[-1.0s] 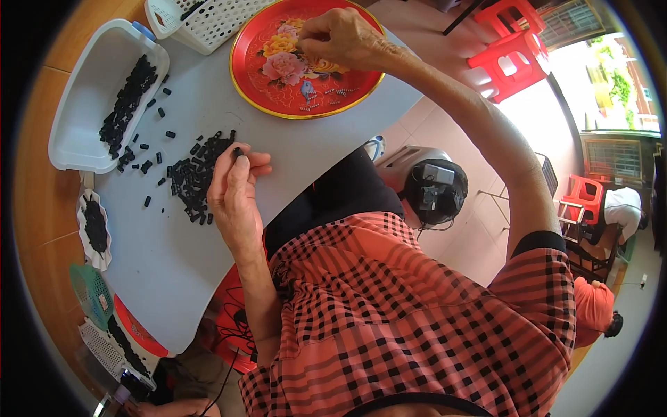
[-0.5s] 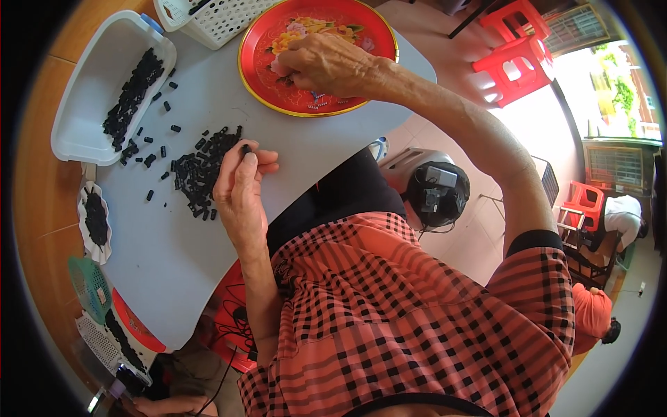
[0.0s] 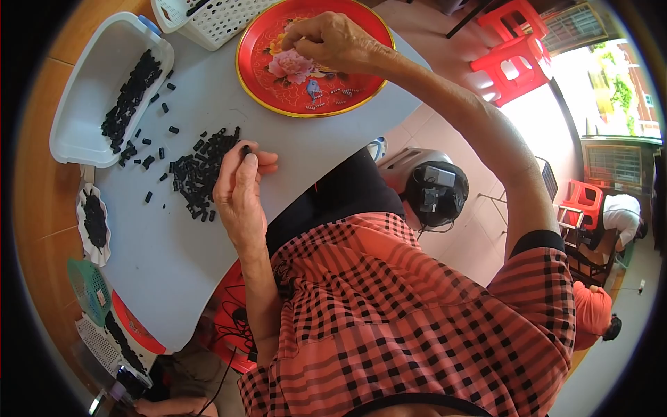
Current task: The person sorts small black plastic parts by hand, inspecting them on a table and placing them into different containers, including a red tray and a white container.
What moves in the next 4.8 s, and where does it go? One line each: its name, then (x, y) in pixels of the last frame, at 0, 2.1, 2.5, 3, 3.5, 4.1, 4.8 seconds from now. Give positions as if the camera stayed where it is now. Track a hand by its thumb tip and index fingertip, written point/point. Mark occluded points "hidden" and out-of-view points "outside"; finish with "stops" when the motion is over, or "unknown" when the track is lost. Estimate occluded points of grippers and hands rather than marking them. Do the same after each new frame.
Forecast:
small metal spring: hidden hidden (278, 75) (286, 58) (293, 58) (293, 55) (295, 51)
left hand: (247, 157)/(254, 142) (254, 156)/(251, 140) (269, 112)/(261, 90) (289, 77)/(285, 60) (287, 61)/(286, 58) (286, 55)/(292, 57) (286, 57)/(285, 48)
right hand: (289, 47)/(288, 42) (302, 65)/(302, 54) (284, 71)/(280, 67) (292, 57)/(290, 55) (308, 57)/(298, 54) (309, 55)/(306, 64) (306, 48)/(304, 62)

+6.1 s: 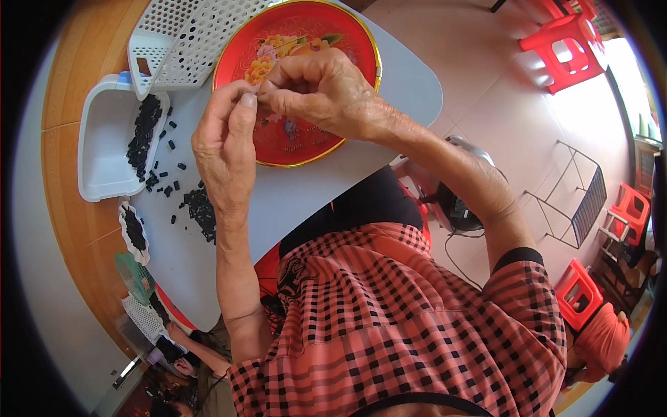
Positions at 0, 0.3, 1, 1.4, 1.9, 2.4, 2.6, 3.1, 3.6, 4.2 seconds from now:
small metal spring: (256, 95) (260, 93) (255, 92) (257, 90) (260, 89) hidden hidden hidden (178, 167) hidden
left hand: (245, 96)/(250, 90) (253, 105)/(255, 92) (242, 99)/(242, 89) (251, 102)/(247, 89) (246, 94)/(265, 92) (222, 108)/(224, 92) (207, 155)/(215, 139) (263, 157)/(264, 139) (211, 223)/(219, 212) (209, 226)/(216, 216)
right hand: (266, 97)/(270, 104) (273, 93)/(271, 97) (268, 90)/(268, 96) (270, 84)/(267, 88) (274, 87)/(269, 79) (274, 121)/(265, 112) (274, 220)/(270, 211) (284, 251)/(280, 244) (183, 167)/(178, 163) (217, 149)/(211, 145)

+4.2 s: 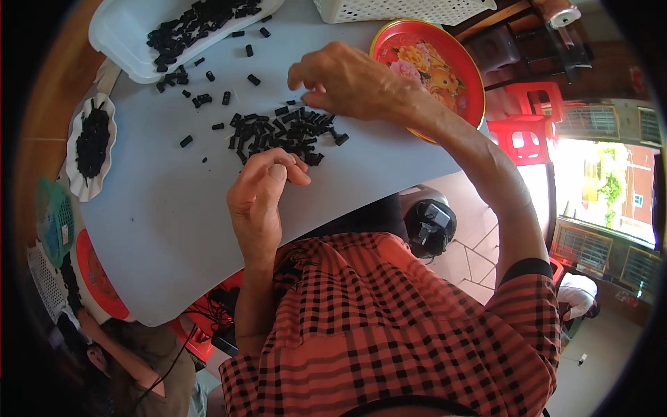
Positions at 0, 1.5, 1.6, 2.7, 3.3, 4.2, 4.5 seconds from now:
small metal spring: hidden (323, 140) (322, 140) hidden (368, 108) (325, 100) (332, 109)
small black plastic part: hidden hidden hidden (326, 121) (350, 123) (327, 139) (316, 141)
left hand: (278, 166)/(293, 158) (256, 66)/(268, 43) (256, 67)/(267, 45) (316, 128)/(327, 119) (340, 130)/(350, 117) (324, 147)/(331, 134) (311, 149)/(321, 140)
right hand: (309, 89)/(300, 81) (333, 150)/(322, 136) (333, 150)/(322, 136) (405, 65)/(404, 55) (382, 104)/(370, 97) (337, 103)/(326, 96) (324, 96)/(318, 90)

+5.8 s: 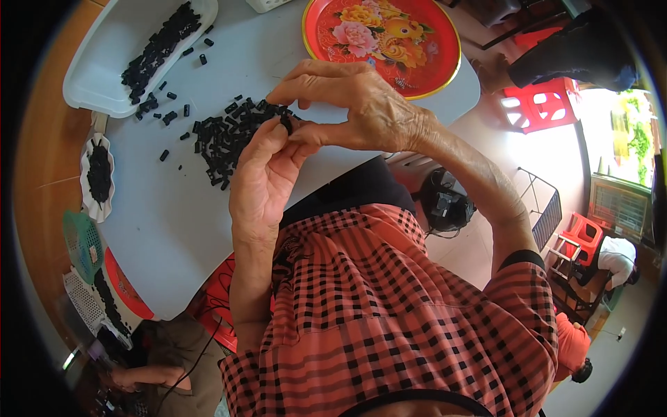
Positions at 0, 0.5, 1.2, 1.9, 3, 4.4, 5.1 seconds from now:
small black plastic part: hidden hidden hidden (201, 111) (307, 97) (274, 143) (268, 140)
left hand: (269, 129)/(286, 117) (275, 117)/(296, 111) (257, 129)/(289, 115) (220, 155)/(213, 136) (299, 103)/(319, 103) (268, 153)/(286, 143) (262, 149)/(279, 138)
right hand: (300, 134)/(277, 102) (301, 132)/(283, 103) outside (210, 112)/(200, 106) (332, 49)/(332, 45) (236, 103)/(230, 100) (270, 106)/(269, 100)

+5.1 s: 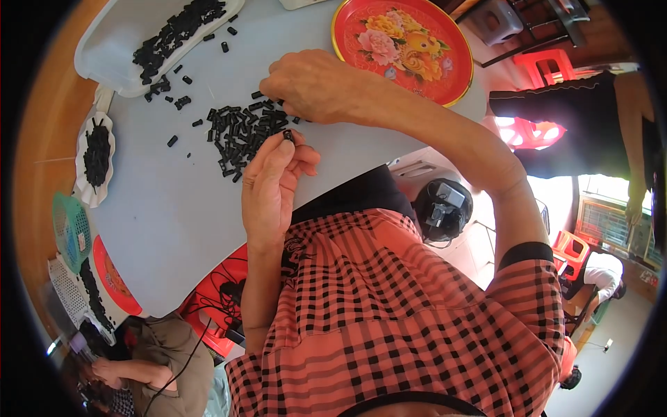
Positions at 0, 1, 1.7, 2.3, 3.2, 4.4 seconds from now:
small black plastic part: (288, 136) (300, 120) (314, 115) (313, 127) (323, 126) (311, 24)
left hand: (282, 144)/(299, 136) (291, 128)/(313, 125) (303, 124)/(319, 114) (297, 126)/(318, 117) (312, 136)/(330, 128) (268, 132)/(300, 129)
right hand: (289, 103)/(288, 97) (301, 110)/(292, 109) (323, 116)/(313, 99) (318, 140)/(304, 109) (328, 148)/(316, 113) (303, 46)/(303, 11)

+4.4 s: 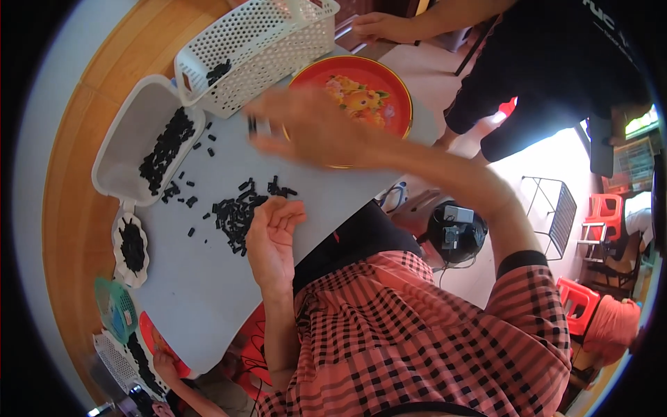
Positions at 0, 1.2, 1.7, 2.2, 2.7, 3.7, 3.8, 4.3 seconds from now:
small black plastic part: hidden hidden hidden hidden (233, 197) (289, 198) (292, 197) hidden
left hand: (255, 212)/(279, 203) (288, 209)/(303, 201) (266, 222)/(281, 211) unknown
right hand: (252, 143)/(244, 116) (310, 138)/(309, 133) (243, 177)/(239, 177) (239, 188)/(238, 187) (241, 197)/(239, 191) (320, 140)/(321, 139) (319, 141)/(322, 141) (301, 166)/(295, 161)

